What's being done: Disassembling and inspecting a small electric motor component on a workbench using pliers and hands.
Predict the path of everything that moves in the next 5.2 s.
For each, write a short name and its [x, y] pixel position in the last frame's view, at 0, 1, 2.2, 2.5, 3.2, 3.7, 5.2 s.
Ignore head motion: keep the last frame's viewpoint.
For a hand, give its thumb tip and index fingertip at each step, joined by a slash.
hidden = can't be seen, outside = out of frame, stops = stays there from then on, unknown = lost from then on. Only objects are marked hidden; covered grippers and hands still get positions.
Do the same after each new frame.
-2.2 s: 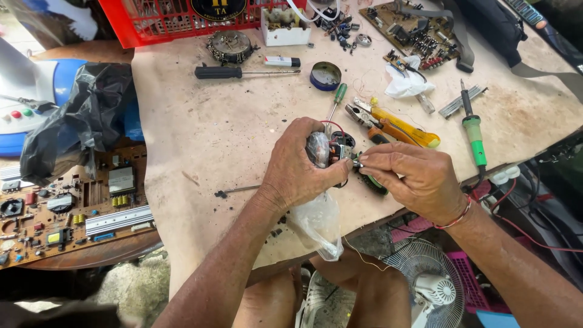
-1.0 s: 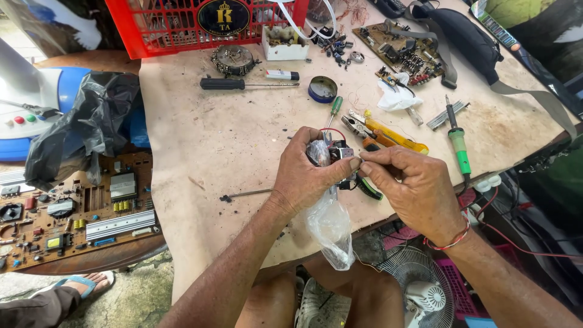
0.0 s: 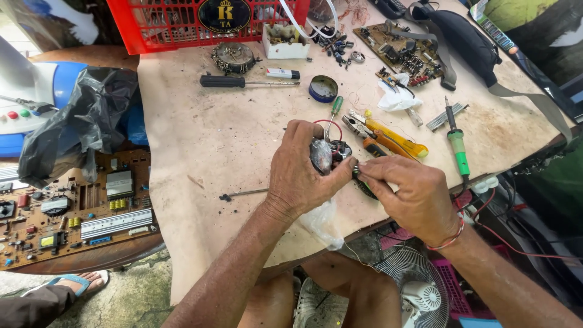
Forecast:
small metal electric motor: [330, 157] [326, 156] [334, 159] [331, 155] [336, 159] [335, 157] [320, 143]
clear plastic bag: [322, 221] [318, 219] [322, 228] [325, 223] [330, 217] stops
left hand: [354, 162]/[322, 137] [338, 141]/[325, 138] [352, 162]/[332, 143] [355, 173]/[322, 132] [355, 171]/[328, 133] [350, 171]/[327, 133] [351, 156]/[314, 124]
right hand: [362, 173]/[356, 169] [375, 157]/[377, 147] [334, 188]/[338, 190] [335, 191]/[341, 196] [338, 191]/[343, 198] [346, 186]/[363, 161] [357, 154]/[349, 141]

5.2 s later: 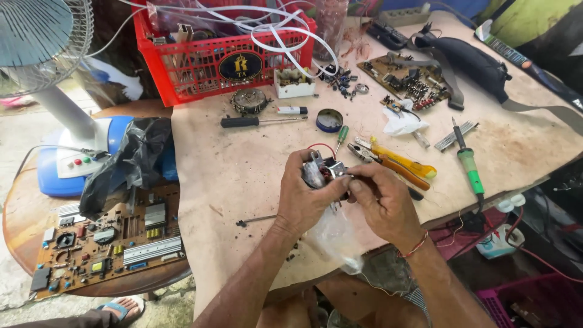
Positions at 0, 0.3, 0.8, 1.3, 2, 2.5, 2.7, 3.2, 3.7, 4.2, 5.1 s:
small metal electric motor: [323, 173] [321, 170] [322, 172] [298, 161] [320, 180] [318, 181] [319, 179] [296, 168] [288, 182] [286, 182] [317, 170]
clear plastic bag: [335, 237] [332, 230] [332, 227] [314, 212] [327, 222] [326, 221] [328, 223] [301, 222] [279, 235] [276, 231] [323, 214]
left hand: [351, 184]/[319, 157] [317, 154]/[313, 150] [315, 159]/[322, 153] [279, 144]/[294, 149] [334, 166]/[314, 157] [333, 166]/[313, 158] [326, 159]/[312, 157] [255, 146]/[306, 153] [252, 149]/[313, 148] [252, 147]/[316, 145] [274, 149]/[307, 151]
right hand: [357, 181]/[349, 170] [335, 154]/[336, 156] [359, 157]/[359, 145] [328, 217]/[327, 205] [363, 193]/[365, 184] [366, 189]/[362, 185] [368, 191]/[365, 187] [358, 199]/[355, 191] [356, 200]/[350, 193] [354, 199]/[348, 192] [336, 179]/[345, 153]

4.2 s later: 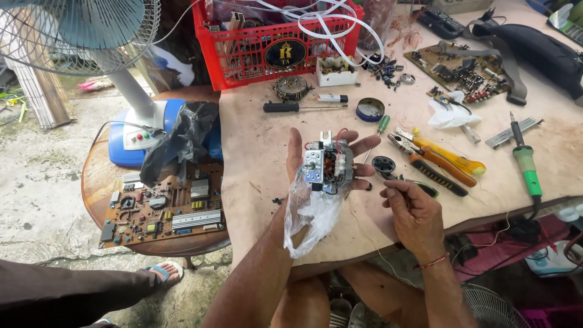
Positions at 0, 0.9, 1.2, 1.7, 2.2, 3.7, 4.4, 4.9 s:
small metal electric motor: [323, 166] [355, 158] [365, 154] [386, 150] [396, 149] [369, 142] [367, 141] [362, 146]
clear plastic bag: [311, 212] [358, 202] [367, 204] [375, 197] [384, 190] [377, 184] [374, 181] [378, 188]
left hand: [293, 131]/[356, 131] [313, 134]/[346, 138] [370, 159]/[359, 132] [360, 151]/[357, 148] [367, 155]/[370, 157] [374, 154]/[363, 141] [365, 149]/[356, 143] [381, 164]/[360, 140]
right hand: [391, 190]/[385, 183] [375, 166]/[385, 142] [370, 156]/[373, 136] [387, 146]/[398, 130] [402, 147]/[411, 131] [383, 204]/[383, 198] stops

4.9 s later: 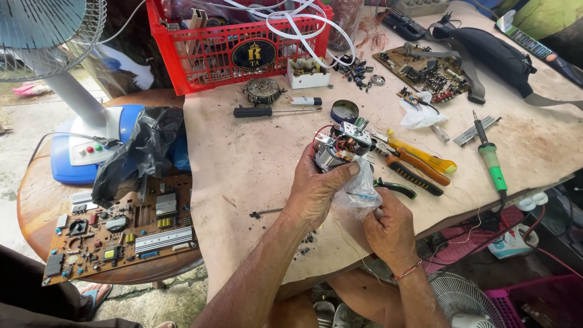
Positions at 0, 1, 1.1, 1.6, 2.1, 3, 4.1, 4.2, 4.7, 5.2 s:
small metal electric motor: [341, 149] [344, 154] [345, 155] [335, 152] [335, 153] [335, 153] [338, 153] [339, 153] [343, 155] [307, 139]
clear plastic bag: [358, 191] [363, 195] [363, 196] [355, 195] [353, 194] [354, 194] [360, 190] [353, 193] [358, 196] [334, 184]
left hand: [361, 167]/[338, 142] [363, 177]/[331, 136] [364, 177]/[331, 137] [354, 175]/[319, 139] [352, 172]/[318, 142] [353, 173]/[320, 143] [356, 178]/[325, 142] [356, 175]/[328, 140] [353, 173]/[331, 144] [302, 138]/[298, 135]
right hand: [366, 203]/[365, 196] [364, 206]/[362, 205] [363, 206]/[362, 205] [354, 210]/[358, 206] [356, 208]/[358, 202] [360, 206]/[360, 197] [385, 202]/[409, 171] [358, 204]/[366, 164] [384, 210]/[394, 164] [372, 200]/[365, 191]

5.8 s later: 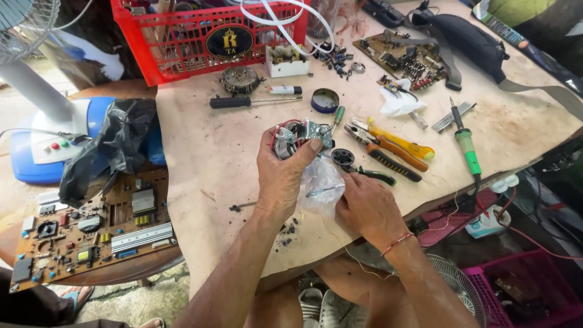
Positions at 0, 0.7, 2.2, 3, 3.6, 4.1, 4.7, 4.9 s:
small metal electric motor: [302, 139] [320, 152] [321, 154] [321, 155] [322, 153] [321, 152] [316, 150] [297, 139]
clear plastic bag: [320, 184] [330, 200] [332, 202] [333, 203] [335, 202] [334, 200] [330, 197] [320, 183]
left hand: [323, 144]/[294, 125] [347, 170]/[315, 138] [350, 172]/[314, 136] [349, 173]/[315, 135] [345, 171]/[311, 136] [347, 167]/[312, 136] [339, 162]/[305, 133] [321, 146]/[289, 126]
right hand: [339, 198]/[344, 186] [362, 155]/[365, 149] [365, 157]/[361, 153] [362, 159]/[366, 162] [358, 154]/[356, 152] [356, 160]/[355, 154] [354, 152]/[348, 149] [353, 170]/[347, 163]

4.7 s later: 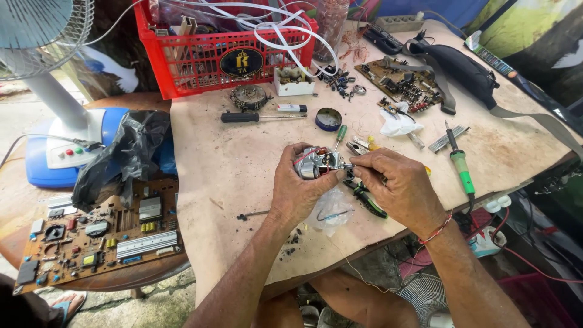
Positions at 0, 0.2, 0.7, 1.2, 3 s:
small metal electric motor: [319, 163] [303, 153] [286, 158] [266, 160] [263, 164]
clear plastic bag: [332, 210] [323, 196] [317, 191] [309, 176] [305, 170]
small metal nut: [351, 166] hidden hidden hidden [318, 217]
left hand: [343, 174]/[311, 147] [327, 159]/[297, 140] [313, 160]/[278, 150] [272, 156]/[258, 161] unknown
right hand: [357, 165]/[352, 162] [355, 182]/[350, 175] [341, 200]/[337, 190] [341, 204]/[341, 189] unknown

